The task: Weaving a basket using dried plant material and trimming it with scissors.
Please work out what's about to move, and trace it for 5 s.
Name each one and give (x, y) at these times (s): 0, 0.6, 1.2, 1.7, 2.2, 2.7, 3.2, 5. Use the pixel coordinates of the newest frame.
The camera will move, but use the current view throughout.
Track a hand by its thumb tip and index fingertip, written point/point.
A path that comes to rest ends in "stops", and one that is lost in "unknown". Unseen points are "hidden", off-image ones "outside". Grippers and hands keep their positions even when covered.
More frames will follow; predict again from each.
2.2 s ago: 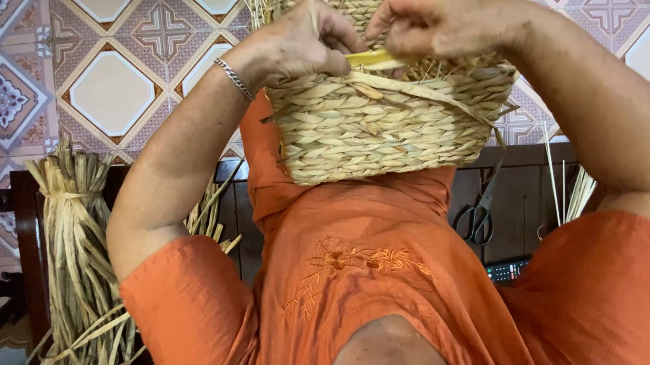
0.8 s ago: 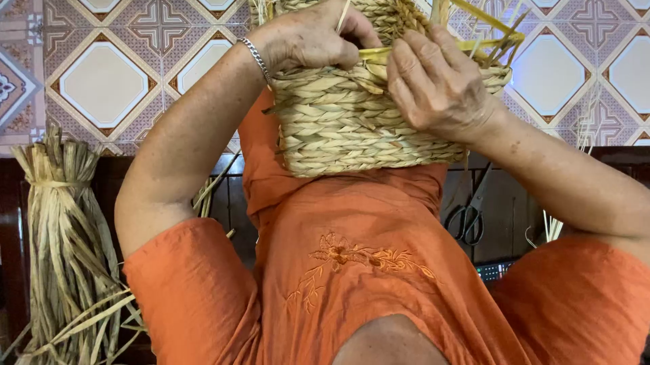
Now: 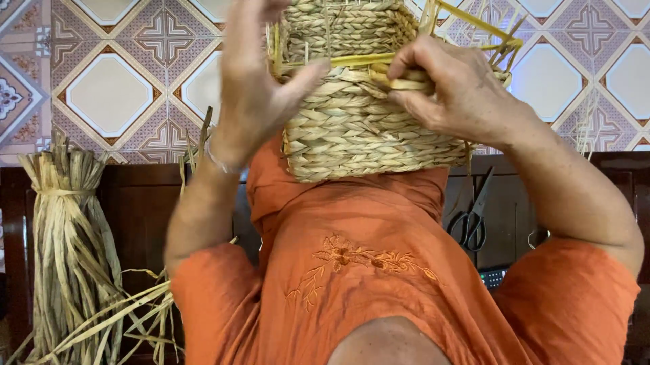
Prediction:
woven basket with yellow frame: (380, 91) (380, 90) (388, 94) (379, 99) (385, 99) (383, 95) (389, 88) (396, 84)
dried plant weaving strands: (406, 81) (412, 68) (368, 30) (211, 83) (227, 109) (297, 120) (309, 109) (314, 115)
left hand: (320, 53)/outside (371, 68)/(367, 63) (362, 62)/(366, 57) (293, 79)/(308, 74) (296, 98)/(307, 91) (310, 183)/(340, 173) outside (330, 25)/(336, 22)
right hand: (396, 88)/(403, 72) (459, 55)/(455, 49) unknown

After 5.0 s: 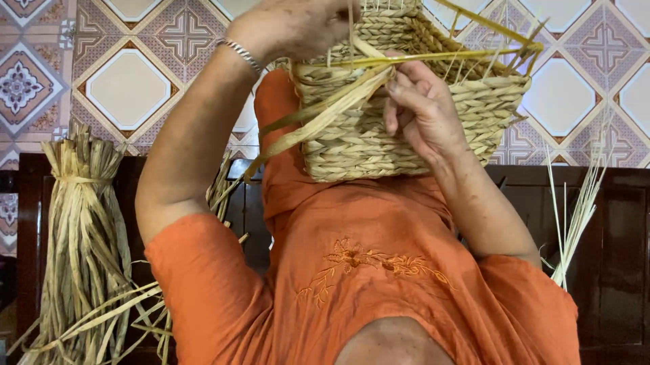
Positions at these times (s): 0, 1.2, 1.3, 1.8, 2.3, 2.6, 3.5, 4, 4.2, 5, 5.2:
woven basket with yellow frame: (404, 91) (392, 92) (391, 93) (392, 94) (391, 90) (389, 91) (385, 93) (385, 88) stops
dried plant weaving strands: (323, 117) (312, 123) (312, 124) (316, 124) (300, 137) (316, 123) (294, 145) (307, 120) (309, 118) (315, 154) (313, 156)
left hand: (344, 32)/(350, 30) (323, 75)/(323, 69) (322, 80)/(325, 72) (330, 84)/(321, 79) (327, 83)/(304, 77) (317, 62)/(308, 69) (334, 92)/(298, 82) (318, 58)/(313, 59) (304, 52)/(286, 61) (349, 106)/(332, 81) (334, 108)/(312, 87)
right hand: (390, 85)/(383, 63) (369, 92)/(367, 63) (368, 92)/(366, 64) (366, 96)/(365, 65) (362, 97)/(363, 63) (361, 98)/(361, 65) (358, 101)/(357, 64) (353, 100)/(352, 71) (357, 100)/(356, 69) (360, 92)/(357, 69) (357, 91)/(357, 76)

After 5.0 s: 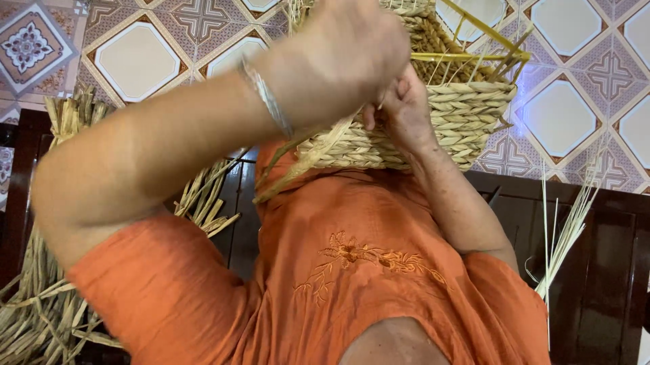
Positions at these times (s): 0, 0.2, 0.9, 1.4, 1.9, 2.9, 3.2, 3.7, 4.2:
woven basket with yellow frame: (400, 85) (403, 86) (408, 78) (401, 76) (378, 79) (385, 83) (392, 89) (401, 90) (400, 89)
dried plant weaving strands: (323, 144) (321, 145) (335, 121) (328, 113) (317, 99) (285, 81) (286, 83) (304, 98) (290, 98)
left hand: (364, 98)/(351, 70) (350, 99)/(330, 73) (240, 150)/(216, 178) (294, 176)/(296, 156) (324, 262)/(341, 230) (365, 245)/(363, 229) (318, 106)/(321, 94) (342, 72)/(341, 54) (343, 131)/(352, 102)
right hand: (375, 86)/(374, 62) (372, 84)/(373, 69) (374, 85)/(391, 42) (372, 55)/(363, 44) (379, 32)/(371, 27) (387, 25)/(387, 31) (374, 42)/(372, 33) (377, 49)/(373, 51) (353, 54)/(358, 58)

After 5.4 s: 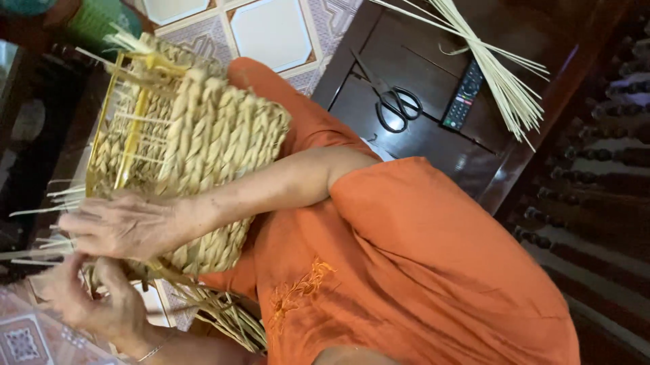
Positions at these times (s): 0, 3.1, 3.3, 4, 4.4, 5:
woven basket with yellow frame: (178, 162) (143, 247) (140, 248) (143, 248) (130, 269) (147, 247)
dried plant weaving strands: (173, 276) (176, 322) (179, 321) (73, 347) outside (153, 341)
left hand: (101, 262)/(77, 262) (171, 299)/(148, 296) (173, 292)/(149, 292) (96, 291)/(80, 291) (106, 319)/(81, 320) (123, 315)/(140, 311)
right hand: (95, 246)/(91, 245) (180, 44)/(176, 47) (129, 243)/(112, 253) (104, 274)/(101, 275) (101, 300)/(94, 302) (91, 292)/(96, 287)

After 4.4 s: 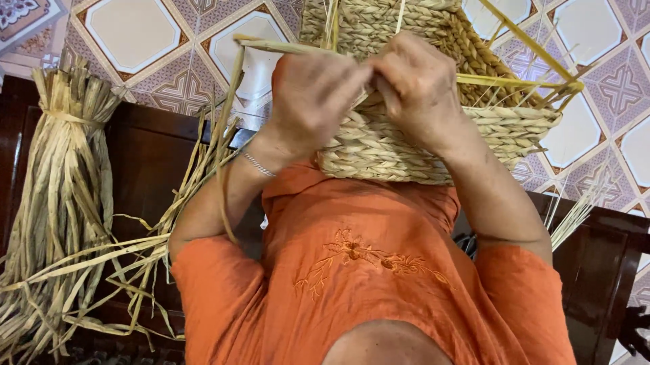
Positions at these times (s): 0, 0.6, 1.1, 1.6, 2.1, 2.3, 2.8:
woven basket with yellow frame: (427, 93) (430, 95) (431, 94) (439, 92) (439, 89) (441, 92) (447, 90)
dried plant weaving strands: (279, 48) (310, 125) (294, 102) (242, 91) (359, 98) (364, 102) (357, 113)
left hand: (352, 82)/(360, 63) (324, 87)/(323, 99) (308, 136)/(298, 129) (126, 84)/(124, 77) (367, 110)/(374, 89) (364, 115)/(371, 92) (351, 39)/(361, 39)
right hand: (367, 70)/(372, 66) (370, 57)/(380, 62) (380, 87)/(362, 64) (366, 99)/(365, 76) (375, 91)/(373, 72) (386, 86)/(381, 62) (389, 96)/(377, 67)

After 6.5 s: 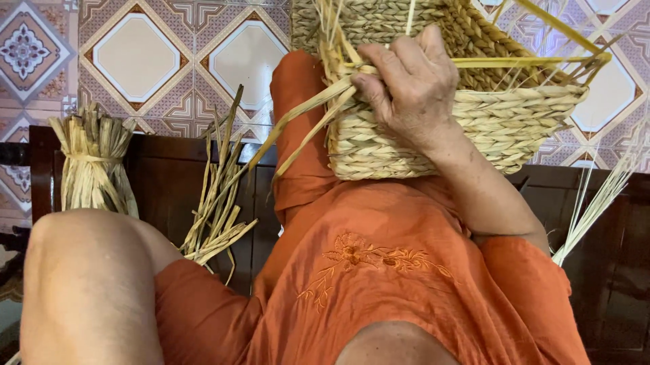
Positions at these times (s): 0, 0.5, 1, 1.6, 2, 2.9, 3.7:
woven basket with yellow frame: (449, 86) (470, 83) (478, 84) (484, 88) (481, 81) (473, 88) (475, 94)
dried plant weaving strands: (303, 117) (325, 133) (442, 162) (461, 189) (471, 189) (444, 176) (405, 166)
right hand: (350, 75)/(366, 54) (434, 44)/(438, 62) (565, 34)/(557, 80) (547, 77)/(536, 103) (547, 85)/(529, 109) (534, 67)/(526, 100) (487, 54)/(492, 92)

